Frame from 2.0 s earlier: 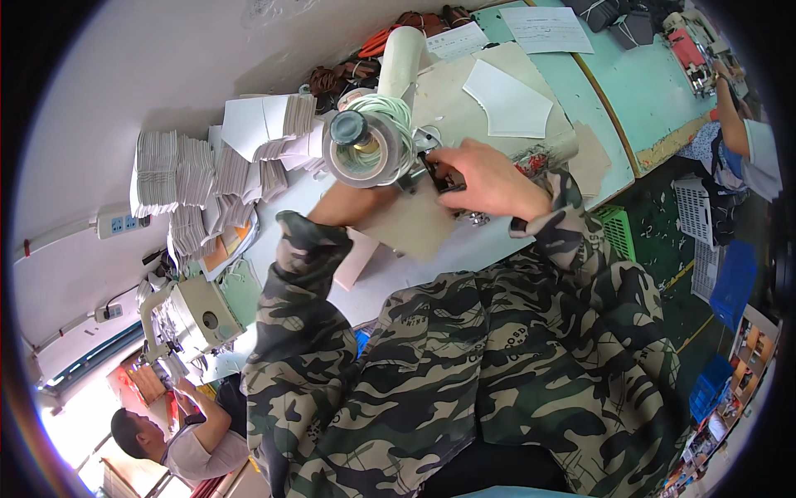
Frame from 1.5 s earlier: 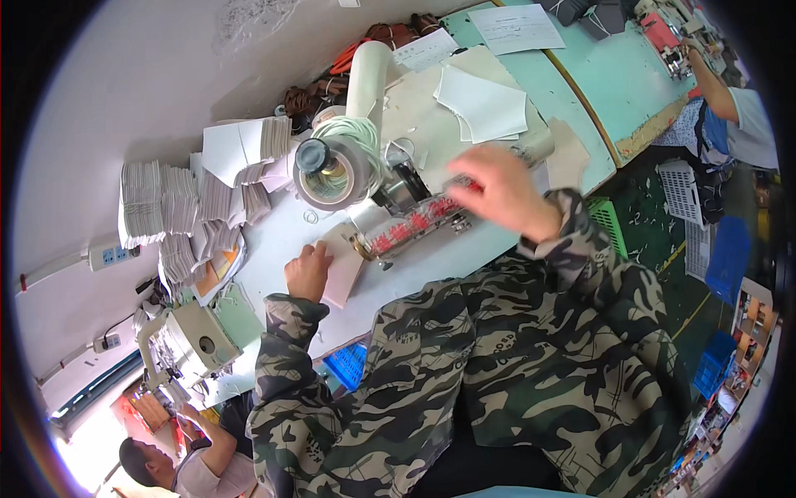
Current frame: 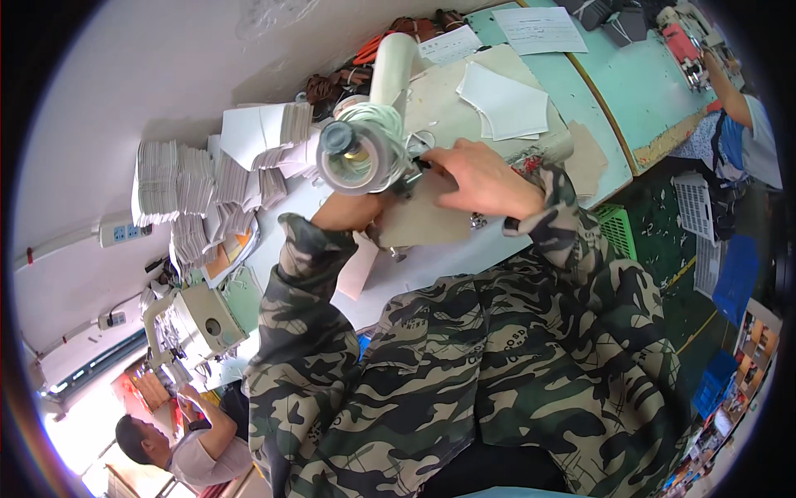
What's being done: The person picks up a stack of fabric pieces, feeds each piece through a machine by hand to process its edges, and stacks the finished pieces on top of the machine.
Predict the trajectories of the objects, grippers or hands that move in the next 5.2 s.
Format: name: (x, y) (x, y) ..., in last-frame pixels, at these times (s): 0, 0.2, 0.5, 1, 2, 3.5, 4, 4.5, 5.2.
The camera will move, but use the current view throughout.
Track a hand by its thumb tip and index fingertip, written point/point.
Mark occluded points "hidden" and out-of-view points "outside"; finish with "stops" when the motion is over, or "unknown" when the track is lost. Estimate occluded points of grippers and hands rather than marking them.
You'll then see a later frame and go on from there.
beige and white fabric piece: (420, 215) (454, 106) (509, 102) (509, 102) (509, 102) hidden hidden hidden hidden
beige and white fabric piece: (357, 268) (357, 268) (368, 254) (387, 262) (428, 241) (509, 105) (509, 105) (509, 105) hidden
beige and white fabric piece: hidden hidden hidden hidden (361, 280) (372, 264) (398, 248) (399, 259) (512, 102)
beige and white fabric piece: hidden hidden hidden hidden hidden hidden (349, 286) (349, 286) (370, 251)
left hand: (391, 182)/(392, 177) (349, 209)/(338, 198) (355, 255)/(347, 242) (383, 225)/(381, 229) (393, 231)/(392, 240) (355, 252)/(351, 249) (392, 207)/(391, 212) (378, 232)/(376, 247) (360, 253)/(351, 241)
right hand: (445, 188)/(434, 165) (493, 123)/(484, 101) (445, 210)/(446, 189) (421, 234)/(426, 230) (429, 216)/(436, 214) (339, 166)/(343, 125) (435, 203)/(433, 181) (424, 233)/(435, 231) (488, 176)/(492, 154)

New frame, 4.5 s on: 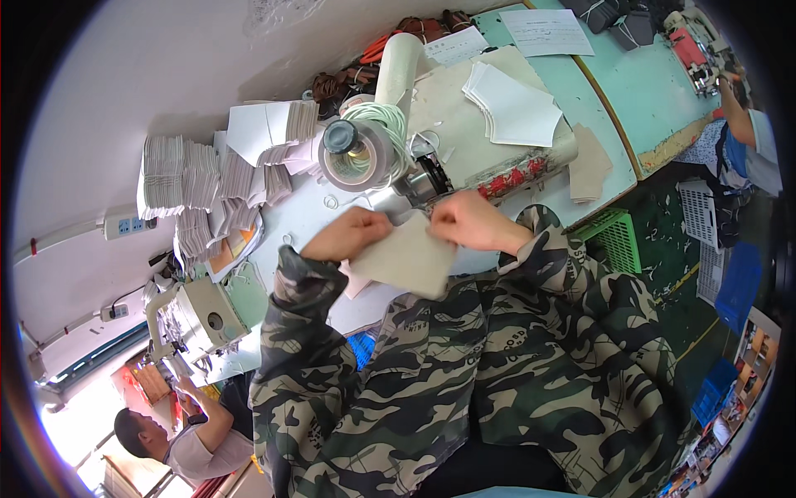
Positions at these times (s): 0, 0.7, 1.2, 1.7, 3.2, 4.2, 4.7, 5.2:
beige and white fabric piece: (407, 256) (520, 103) (520, 103) (520, 103) (520, 103) hidden hidden hidden
beige and white fabric piece: (354, 281) (377, 249) (381, 274) (390, 254) (432, 222) (519, 87) (526, 90) (522, 109)
beige and white fabric piece: hidden hidden hidden (365, 298) (365, 298) (365, 298) (365, 298) (383, 270)
left hand: (387, 229)/(384, 244) (367, 251)/(358, 239) (370, 260)/(366, 257) (382, 222)/(380, 229) (408, 204)/(408, 190) (371, 257)/(361, 246) (374, 263)/(367, 247) (369, 271)/(369, 261)
right hand: (432, 231)/(442, 229) (496, 176)/(500, 154) (449, 279)/(446, 259) (437, 230)/(442, 215) (457, 187)/(441, 164) (527, 134)/(524, 116) (519, 118)/(537, 74) (493, 191)/(497, 143)

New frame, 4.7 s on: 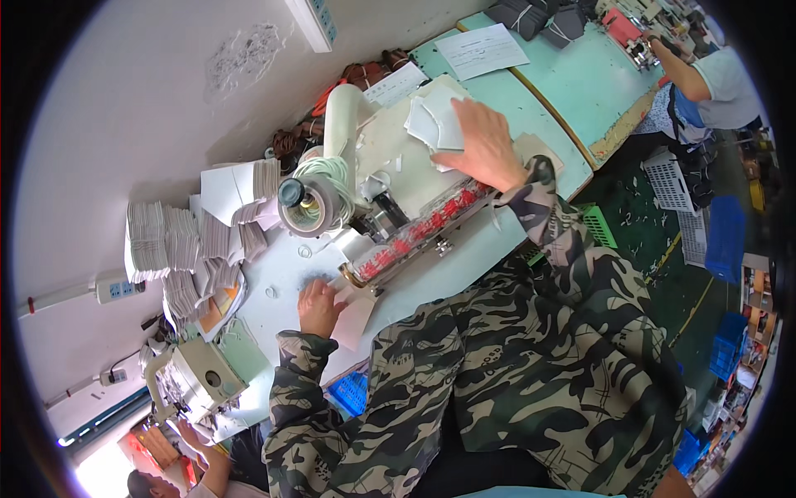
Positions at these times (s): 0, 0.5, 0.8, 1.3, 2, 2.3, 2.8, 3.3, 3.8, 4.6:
beige and white fabric piece: (445, 122) (445, 141) (445, 141) (445, 141) (445, 141) hidden hidden hidden hidden hidden
beige and white fabric piece: (352, 314) (343, 309) (365, 298) (404, 261) (391, 247) (431, 120) (446, 141) stops
beige and white fabric piece: hidden hidden (319, 325) (319, 325) (319, 325) (319, 325) (336, 307) (339, 314) (312, 303) (338, 282)
left hand: (343, 305)/(334, 292) (337, 313)/(336, 305) (344, 274)/(348, 280) (341, 259)/(342, 268) (352, 245)/(351, 228) (330, 288)/(321, 278) (339, 299)/(326, 287) (328, 296)/(321, 293) (324, 270)/(326, 269) (334, 255)/(336, 263)
right hand: (445, 149)/(454, 104) (426, 224)/(422, 180) (380, 284)/(388, 281) (392, 241)/(387, 224) (391, 230)/(377, 207) (430, 152)/(422, 133) outside/(420, 493) (483, 492)/(460, 473) (375, 250)/(370, 238) (385, 261)/(387, 253)

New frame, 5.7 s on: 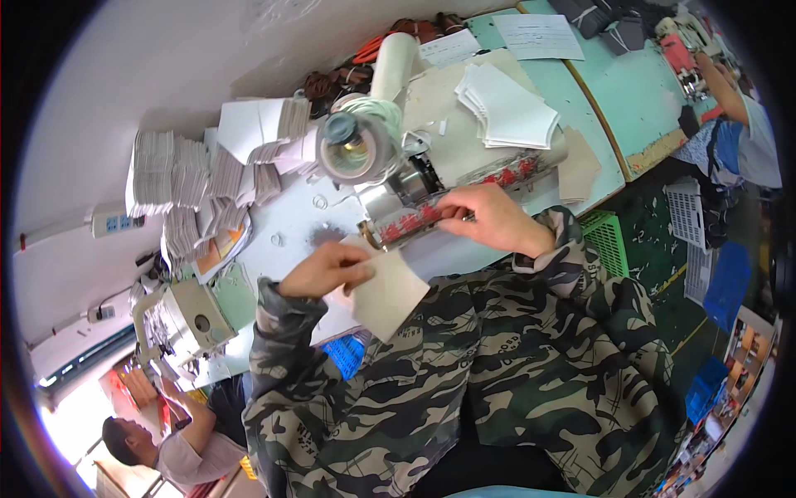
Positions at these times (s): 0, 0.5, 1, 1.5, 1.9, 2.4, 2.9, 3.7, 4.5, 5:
beige and white fabric piece: (388, 293) (428, 230) (380, 246) (445, 197) (503, 107) (503, 107) (503, 107) (503, 107) hidden hidden
beige and white fabric piece: hidden (353, 285) (353, 285) (353, 285) (360, 275) (385, 267) (433, 231) (457, 200) (493, 112) (493, 112)
beige and white fabric piece: hidden hidden hidden hidden hidden hidden (351, 282) (351, 282) (385, 266) (409, 237)
left hand: (370, 272)/(365, 279) (384, 206)/(387, 206) (363, 219)/(361, 230) (382, 199)/(381, 203) (351, 261)/(344, 255) (379, 233)/(379, 237) (378, 212)/(376, 211) (390, 199)/(390, 206) (365, 235)/(369, 238) (386, 207)/(386, 207)
right hand: (444, 228)/(440, 210) (420, 198)/(414, 172) (429, 238)/(431, 230) (456, 166)/(443, 145) (444, 212)/(442, 189) (422, 253)/(418, 234) (430, 202)/(427, 180) (456, 174)/(439, 154) (402, 233)/(403, 236) (423, 213)/(414, 178)

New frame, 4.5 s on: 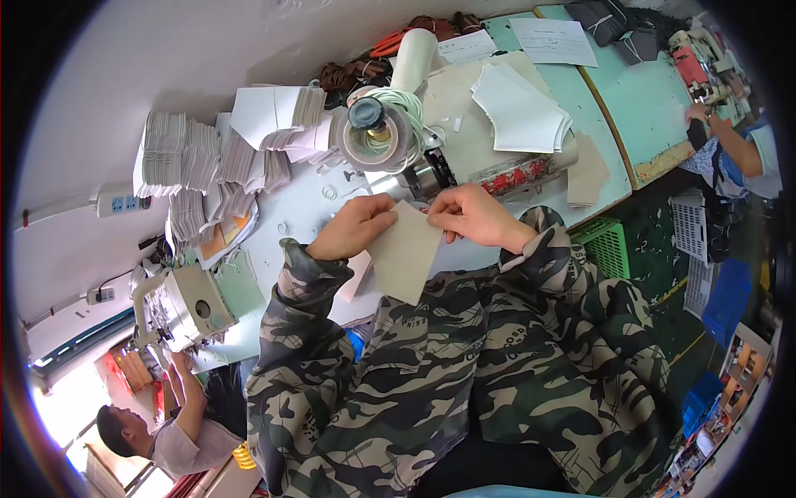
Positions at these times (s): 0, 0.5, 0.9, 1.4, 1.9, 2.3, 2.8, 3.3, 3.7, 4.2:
beige and white fabric piece: (404, 251) (430, 225) (433, 247) (394, 226) (503, 78) (528, 109) stops
beige and white fabric piece: (356, 274) (356, 274) (356, 274) (356, 274) (356, 274) (396, 248) (401, 249) (474, 238) (408, 232) (460, 212)
left hand: (392, 216)/(395, 220) (417, 190)/(416, 191) (403, 231)/(400, 245) (387, 195)/(389, 198) (352, 222)/(339, 210) (372, 240)/(368, 219) (375, 236)/(376, 218) (418, 216)/(418, 224) (392, 197)/(388, 208) (413, 209)/(414, 213)
right hand: (430, 218)/(430, 221) (452, 200)/(447, 165) (437, 213)/(440, 210) (456, 212)/(454, 197) (535, 115)/(536, 94) (507, 168)/(512, 146) (472, 219)/(472, 201) (452, 227)/(452, 219) (455, 201)/(458, 186) (455, 194)/(457, 188)

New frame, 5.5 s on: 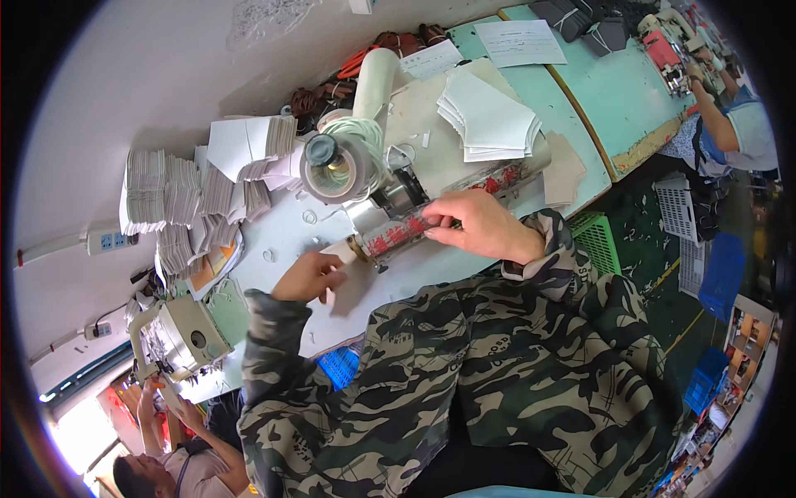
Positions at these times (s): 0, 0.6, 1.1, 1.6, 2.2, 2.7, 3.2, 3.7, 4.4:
beige and white fabric piece: (341, 268) (415, 239) (372, 252) (427, 211) (506, 118) stops
beige and white fabric piece: hidden (336, 282) (336, 282) (336, 282) (352, 271) (356, 270) (364, 265) (408, 244) (421, 213)
left hand: (342, 278)/(342, 277) (384, 212)/(386, 221) (354, 222)/(354, 233) (375, 209)/(377, 212) (340, 265)/(334, 253) (340, 259)/(335, 252) (366, 223)/(366, 226) (379, 238)/(380, 247) (376, 213)/(378, 204)
right hand: (433, 237)/(431, 218) (422, 203)/(413, 175) (422, 249)/(424, 243) (440, 182)/(425, 166) (468, 188)/(470, 171) (474, 185)/(475, 171) (424, 223)/(422, 206) (414, 217)/(420, 214) (440, 187)/(428, 170)

